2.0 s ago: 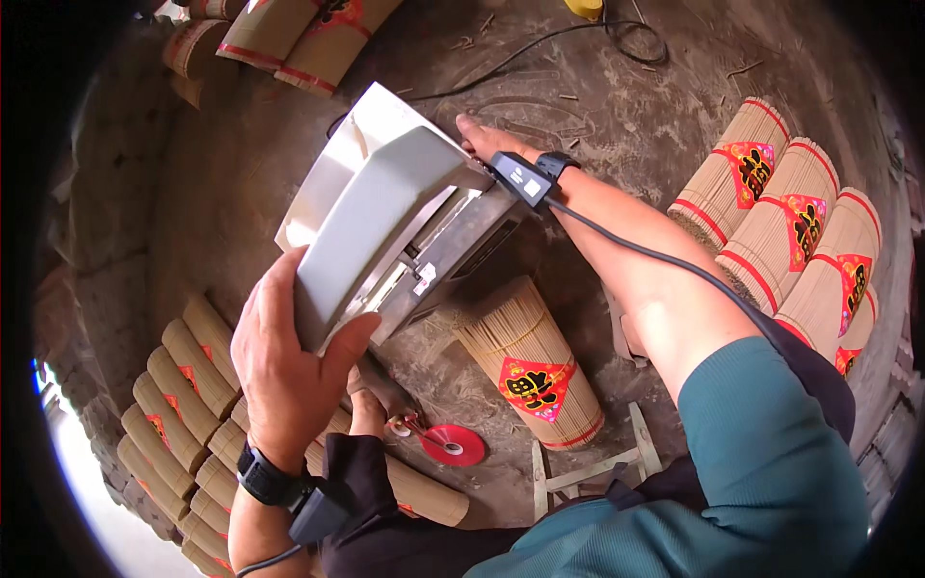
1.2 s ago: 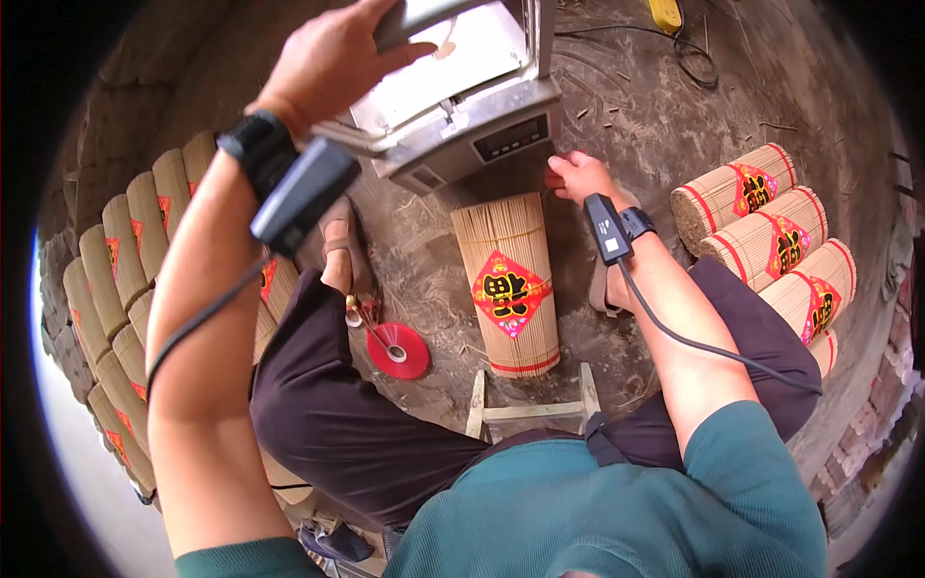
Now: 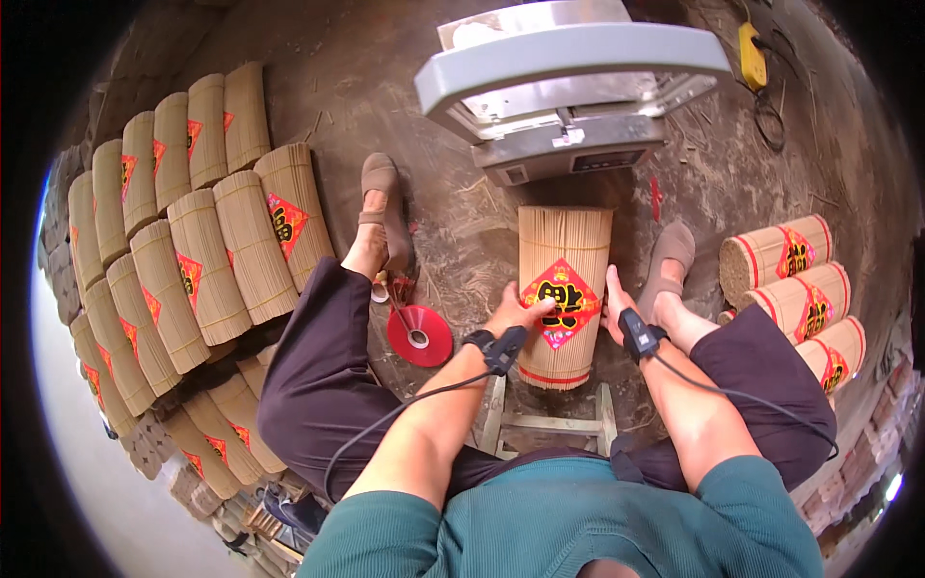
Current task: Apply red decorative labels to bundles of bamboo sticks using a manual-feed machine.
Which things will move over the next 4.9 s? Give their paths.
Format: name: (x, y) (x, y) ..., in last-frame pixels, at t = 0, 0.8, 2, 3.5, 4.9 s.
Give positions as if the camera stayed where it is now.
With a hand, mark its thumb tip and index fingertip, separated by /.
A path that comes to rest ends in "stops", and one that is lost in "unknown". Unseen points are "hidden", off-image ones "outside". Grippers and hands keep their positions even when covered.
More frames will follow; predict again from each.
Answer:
grey banding machine: (561, 113) (561, 113) (561, 113) (561, 113) (566, 64)
bamboo stick bundle with red label: (561, 296) (595, 302) (810, 476) (832, 424) (832, 424)
banding machine front door: (571, 162) (571, 162) (571, 162) (571, 162) (562, 131)
left hand: (551, 302)/(520, 284) (563, 298)/(550, 271) (805, 470)/(797, 457) unknown
right hand: (611, 264)/(590, 278) (658, 273)/(618, 288) (831, 463)/(822, 422) outside/(760, 558) (464, 192)/(482, 169)

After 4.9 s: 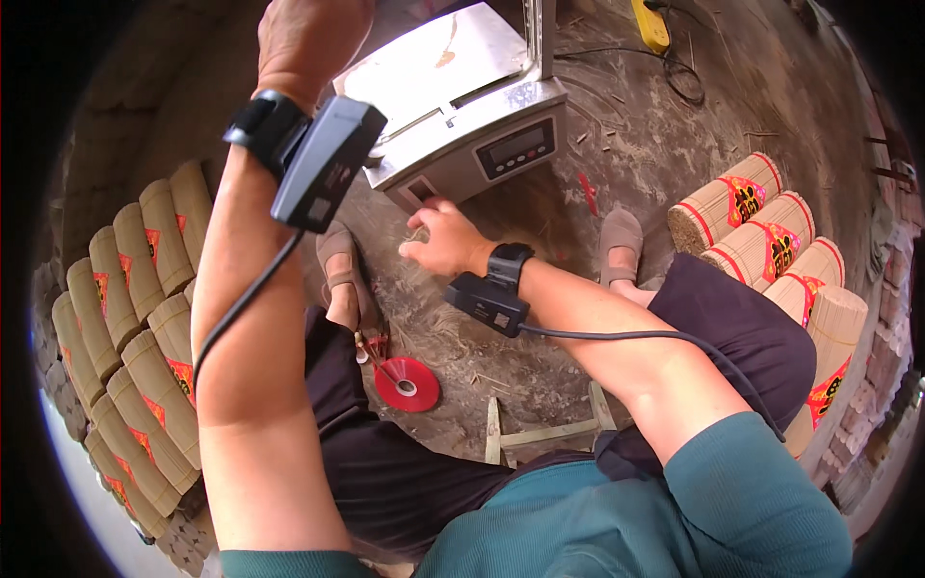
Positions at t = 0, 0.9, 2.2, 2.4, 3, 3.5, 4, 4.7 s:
grey banding machine: (455, 104) (428, 88) (431, 84) (429, 83) (432, 87) (447, 83) (454, 107) (487, 147)
banding machine front door: (480, 162) (607, 183) stops
white tape reel tray: hidden (453, 152) (462, 139) (461, 142) (462, 173) (473, 178) (506, 254) (491, 309)
large red tape roll: hidden hidden hidden hidden (452, 160) (460, 158) (494, 238) (472, 290)
left hand: outside outside outside outside outside outside outside (443, 45)/(414, 64)
right hand: (403, 247)/(416, 221) (478, 247)/(479, 207) (460, 187)/(463, 151) (461, 181)/(468, 152) (471, 185)/(482, 183) (484, 197)/(492, 193) (537, 275)/(542, 269) (530, 316)/(528, 301)

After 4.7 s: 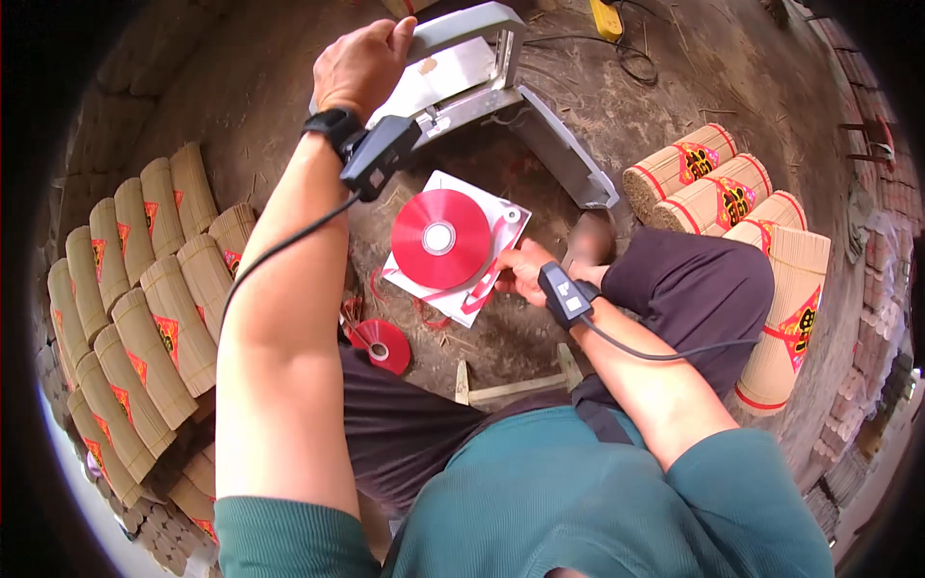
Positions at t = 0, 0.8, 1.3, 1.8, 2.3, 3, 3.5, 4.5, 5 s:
grey banding machine: (448, 98) (468, 109) stops
white tape reel tray: (455, 249) (491, 266) (477, 287) (485, 280) (489, 294) (498, 285) stops
large red tape roll: (439, 237) (466, 245) (449, 270) (462, 258) (464, 265) (468, 255) (472, 256) (479, 271) (481, 272)
left hand: (417, 23)/(396, 40) (462, 307)/(437, 241) (458, 313)/(478, 225) (435, 282)/(473, 209) (447, 278)/(544, 232) (458, 275)/(408, 223) (438, 305)/(482, 218) (479, 317)/(567, 224) (505, 302)/(543, 205)
right hand: (492, 260)/(491, 249) (545, 277)/(541, 261) (533, 292)/(530, 274) (542, 291)/(535, 260) (550, 291)/(542, 266) (553, 286)/(547, 266) (556, 287)/(550, 261) (561, 288)/(545, 251) (567, 271)/(548, 241)

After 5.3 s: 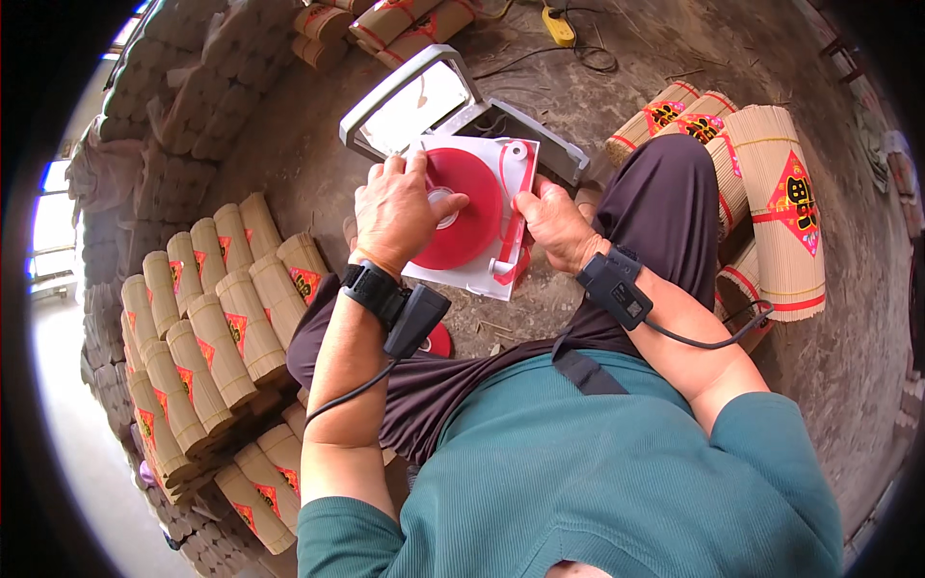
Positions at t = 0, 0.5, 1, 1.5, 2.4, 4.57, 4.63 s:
large red tape roll: (442, 205) (443, 203) (445, 198) (449, 193) (448, 214) (442, 225) (442, 224)
left hand: (460, 204)/(425, 150) (452, 225)/(469, 149) (456, 205)/(422, 136) (388, 208)/(360, 193) (406, 189)/(404, 174) (484, 202)/(462, 159) (485, 204)/(465, 160)
right hand: (511, 195)/(498, 185) (512, 194)/(498, 184) (513, 193)/(501, 181) (522, 190)/(513, 184) (517, 203)/(507, 195) (508, 209)/(498, 202) (507, 211)/(498, 204)

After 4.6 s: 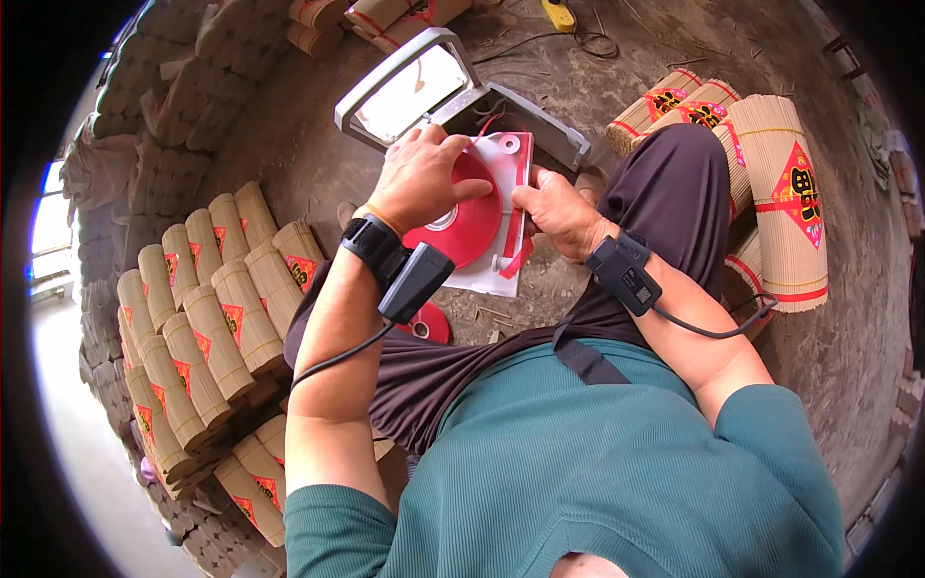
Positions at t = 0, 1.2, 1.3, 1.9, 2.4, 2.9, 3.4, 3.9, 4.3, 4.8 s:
white tape reel tray: (465, 212) (464, 217) (462, 216) (459, 221) (459, 218) (460, 211) (459, 214) (460, 203) (469, 193) (477, 169)
large red tape roll: (441, 210) (441, 217) (440, 215) (437, 220) (437, 217) (438, 205) (437, 211) (439, 191) (447, 182) (455, 154)
left hand: (485, 188)/(464, 144) (483, 189)/(447, 149) (492, 190)/(459, 143) (479, 195)/(447, 144) (463, 199)/(432, 137) (473, 207)/(448, 137) (463, 186)/(418, 142) (467, 193)/(425, 124) (487, 218)/(475, 166) (516, 245)/(519, 228)
right hand: (508, 195)/(498, 189) (506, 198)/(496, 191) (505, 196)/(495, 190) (504, 199)/(493, 193) (501, 196)/(492, 187) (503, 194)/(492, 185) (505, 196)/(494, 185) (504, 187)/(493, 175) (509, 180)/(501, 168) (527, 164)/(520, 148)

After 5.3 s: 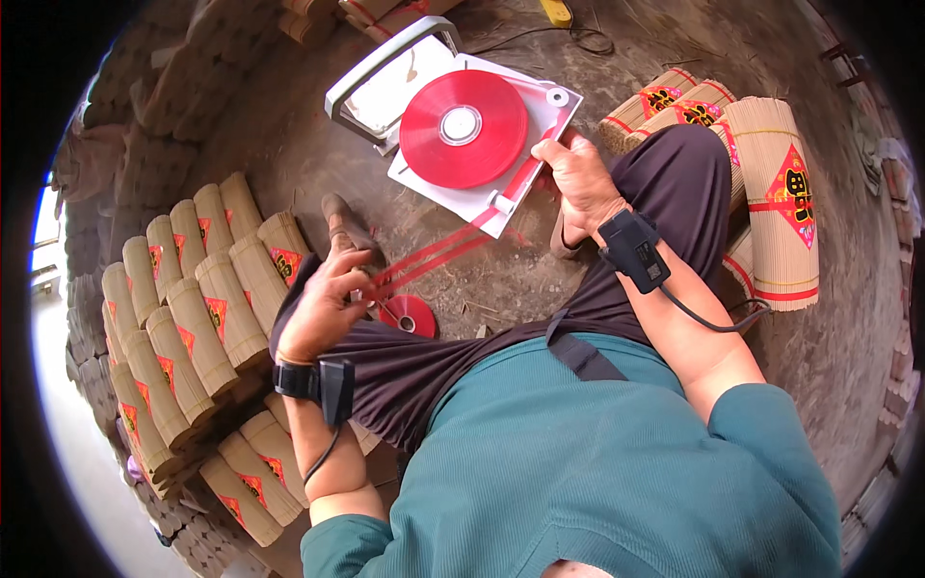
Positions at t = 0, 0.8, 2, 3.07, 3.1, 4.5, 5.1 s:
grey banding machine: (393, 84) (393, 84) (393, 84) (418, 93) (417, 92) (396, 84) (399, 82)
white tape reel tray: (484, 144) (481, 153) (486, 144) (491, 182) (491, 183) (443, 153) (440, 139)
large red tape roll: (461, 126) (455, 138) (463, 124) (481, 172) (479, 172) (434, 145) (429, 130)
left hand: (365, 308)/(368, 292) (493, 179)/(464, 122) (431, 154)/(372, 130) (395, 77)/(366, 58) (397, 75)/(370, 58) (362, 34)/(350, 33) (367, 22)/(347, 27)
right hand: (532, 144)/(525, 134) (527, 151)/(519, 139) (538, 143)/(529, 135) (523, 192)/(525, 189) (522, 193)/(524, 190) (459, 167)/(463, 170) (449, 141)/(452, 142)

